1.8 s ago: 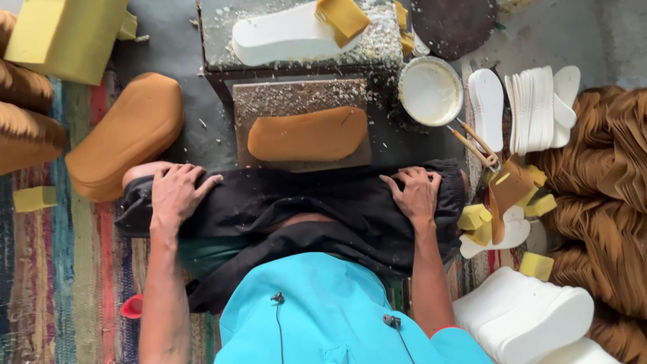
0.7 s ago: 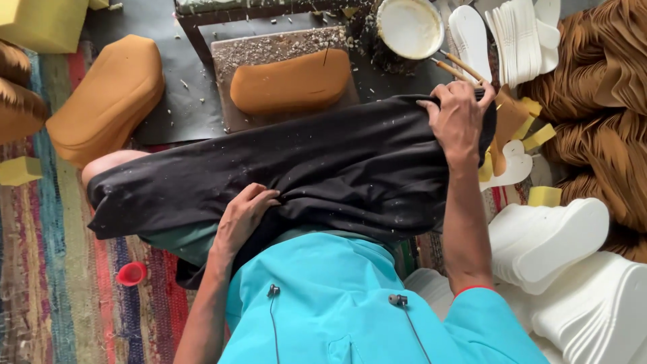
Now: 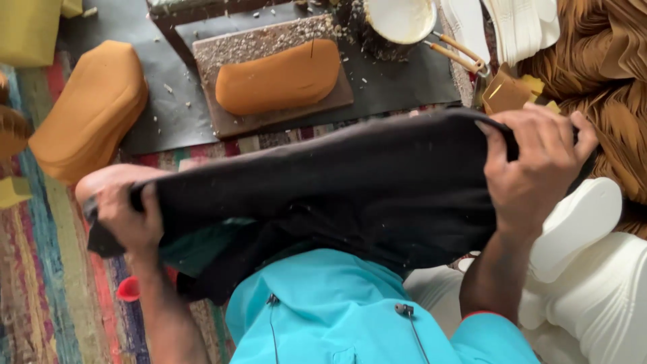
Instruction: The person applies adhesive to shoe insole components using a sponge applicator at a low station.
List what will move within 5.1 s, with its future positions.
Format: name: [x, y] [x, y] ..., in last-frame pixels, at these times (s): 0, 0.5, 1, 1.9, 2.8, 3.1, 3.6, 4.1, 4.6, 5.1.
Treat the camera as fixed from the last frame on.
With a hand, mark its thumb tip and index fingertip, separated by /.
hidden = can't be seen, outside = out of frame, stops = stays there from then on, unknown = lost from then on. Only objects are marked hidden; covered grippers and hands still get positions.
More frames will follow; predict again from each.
black cloth: [323, 182] [302, 171] [295, 126] [269, 108] [261, 92] [271, 113] [255, 95] [253, 81] [257, 95] [241, 81]
left hand: [149, 183]/[138, 185] [144, 161]/[129, 168] [174, 121]/[157, 103] [224, 121]/[220, 109] [102, 88]/[92, 84] [180, 227]/[161, 220] [110, 214]/[90, 202] [71, 143]/[58, 142] [43, 190]/[38, 193] [64, 105]/[60, 105]
right hand: [496, 134]/[500, 132] [450, 99]/[453, 93] [382, 64]/[385, 53] [326, 79]/[326, 77] [246, 121]/[241, 116] [237, 127]/[235, 120] [242, 147]/[248, 140] [266, 111]/[270, 96] [276, 109]/[279, 109] [255, 89]/[258, 82]

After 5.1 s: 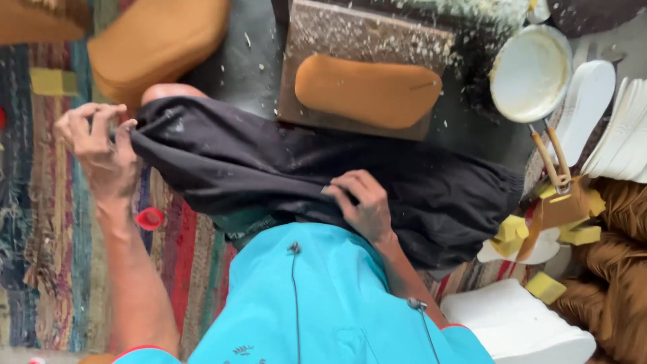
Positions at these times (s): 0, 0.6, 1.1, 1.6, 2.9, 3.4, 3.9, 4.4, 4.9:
black cloth: [318, 177] [324, 164] [311, 174] stops
yellow sponge applicator: outside outside outside outside [562, 35] outside outside outside [344, 3]
left hand: [129, 123]/[125, 120] [173, 97]/[168, 86] [139, 7]/outside outside outside outside outside outside outside
right hand: [328, 189]/[334, 182] [283, 204]/[286, 192] [387, 162]/[387, 160] [448, 83]/[462, 73] [549, 65]/[569, 41] outside outside outside [343, 58]/[347, 11]

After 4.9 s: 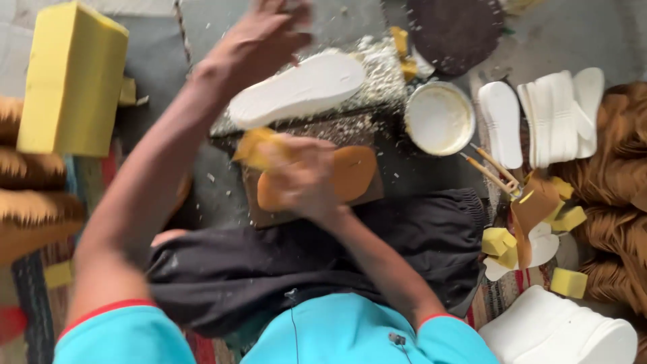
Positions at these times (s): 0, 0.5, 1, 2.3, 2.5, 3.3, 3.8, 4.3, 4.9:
yellow sponge applicator: [259, 149] [335, 87] [354, 33] hidden hidden hidden [323, 82] stops
white foam insole: [298, 87] [298, 87] [272, 96] [302, 187] [298, 181] [299, 181] [303, 194] stops
tan insole cover sheet: [182, 190] [182, 190] [182, 190] [182, 190] [182, 190] [182, 190] [182, 190] [127, 195] [135, 216]
left hand: [292, 74]/[304, 48] [227, 135]/[230, 124] [192, 125]/[196, 119] [246, 200]/[225, 183] [250, 191]/[230, 179] [257, 197]/[245, 180] [133, 200]/[129, 206] [121, 179]/[112, 177] [136, 194]/[123, 185]
right hand: [280, 175]/[266, 148] [340, 108]/[321, 85] [354, 54]/[364, 30] [349, 163]/[364, 149] [343, 164]/[353, 156] [346, 200]/[309, 181] [314, 266]/[310, 270] [354, 254]/[351, 247] [351, 254]/[346, 246]

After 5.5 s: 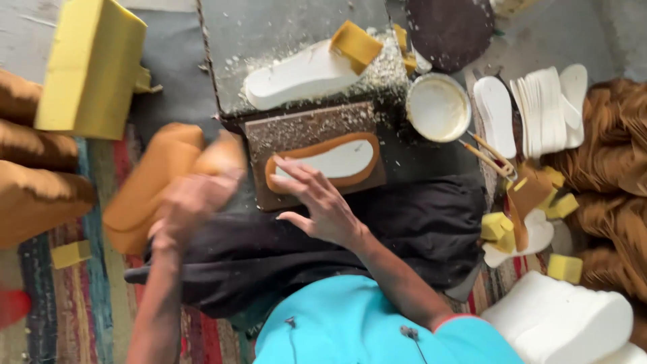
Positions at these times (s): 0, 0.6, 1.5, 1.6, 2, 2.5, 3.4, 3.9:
yellow sponge applicator: [356, 45] [356, 45] [356, 45] [356, 45] [356, 45] [401, 31] [296, 44] [284, 42]
tan insole cover sheet: [214, 167] [327, 138] [315, 142] [314, 146] [313, 141] [321, 133] stops
left hand: [207, 183]/[219, 171] [281, 157]/[271, 133] [262, 155]/[248, 153] [259, 159]/[246, 158] [251, 154]/[239, 145] [253, 95]/[243, 79] [238, 87]/[248, 85] [242, 91]/[251, 85]
right hand: [288, 206]/[281, 176] [381, 129]/[383, 137] [361, 136]/[372, 137] [361, 135]/[369, 137] [370, 125]/[385, 126] [396, 61]/[406, 31] [325, 55]/[297, 48] [310, 62]/[298, 40]

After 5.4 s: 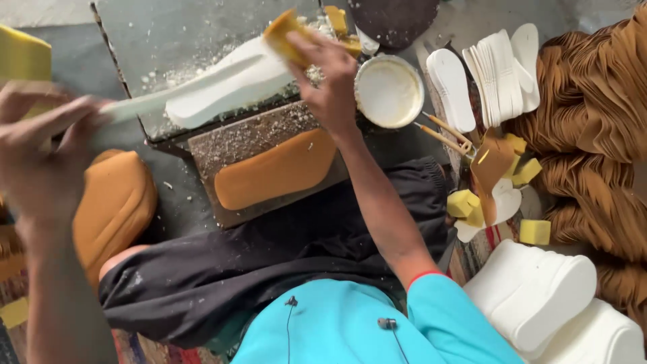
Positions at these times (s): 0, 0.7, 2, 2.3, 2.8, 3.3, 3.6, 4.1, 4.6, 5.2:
yellow sponge applicator: [288, 38] [277, 74] [277, 74] [277, 74] [277, 74] [277, 74] [277, 74] [277, 74] [277, 74] [384, 77]
white foam insole: [182, 89] [277, 183] [274, 169] [274, 167] [271, 169] [271, 169] hidden hidden hidden hidden
tan insole cover sheet: [109, 207] [109, 207] [109, 207] [109, 207] [94, 209] [229, 231] [266, 158] [266, 167] [258, 172] [258, 172]
left hand: [106, 127]/[106, 112] [214, 211]/[204, 202] [230, 183]/[210, 171] [237, 189]/[238, 158] [81, 183]/[74, 184] [226, 243]/[239, 236] [222, 189]/[218, 182] [217, 190]/[211, 186] [167, 169]/[153, 162] [179, 120]/[170, 111]
right hand: [296, 69]/[300, 37] [333, 165]/[339, 149] [322, 182]/[283, 165] [319, 178]/[294, 162] [299, 284]/[296, 279] [286, 227]/[277, 211] [327, 144]/[328, 138] [313, 148]/[324, 143] [316, 119]/[311, 118] [383, 97]/[393, 77]

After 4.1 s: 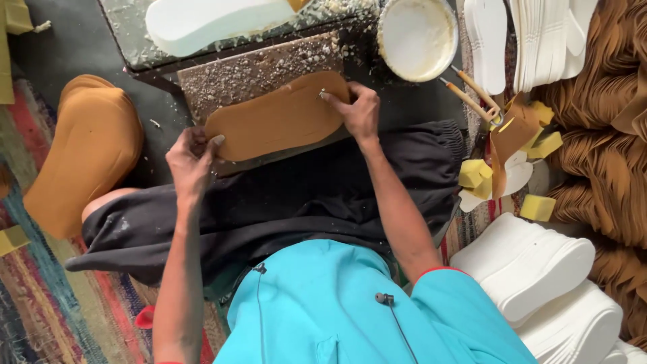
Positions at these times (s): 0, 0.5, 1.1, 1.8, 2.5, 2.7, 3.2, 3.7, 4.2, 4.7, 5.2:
yellow sponge applicator: [297, 3] [297, 3] [426, 14] outside outside outside [286, 82] outside outside outside outside
white foam insole: [217, 15] [217, 15] [217, 15] [217, 15] [217, 15] [217, 15] [217, 15] [217, 15] [158, 89] [231, 177] [271, 122]
left hand: [218, 138]/[211, 132] [161, 110]/[144, 100] [173, 50]/[161, 37] [154, 54]/[160, 41] [179, 5]/[177, 0] outside [171, 45]/outside [173, 37]/[174, 23] [30, 84]/[30, 60] [147, 199]/[143, 188] [206, 141]/[178, 122]
right hand: [327, 97]/[340, 92] [341, 62]/[334, 60] [415, 40]/[433, 14] [221, 21]/outside outside [231, 18]/outside [296, 116]/[294, 79] outside [288, 13]/outside [321, 159]/[307, 145] [333, 84]/[344, 62]

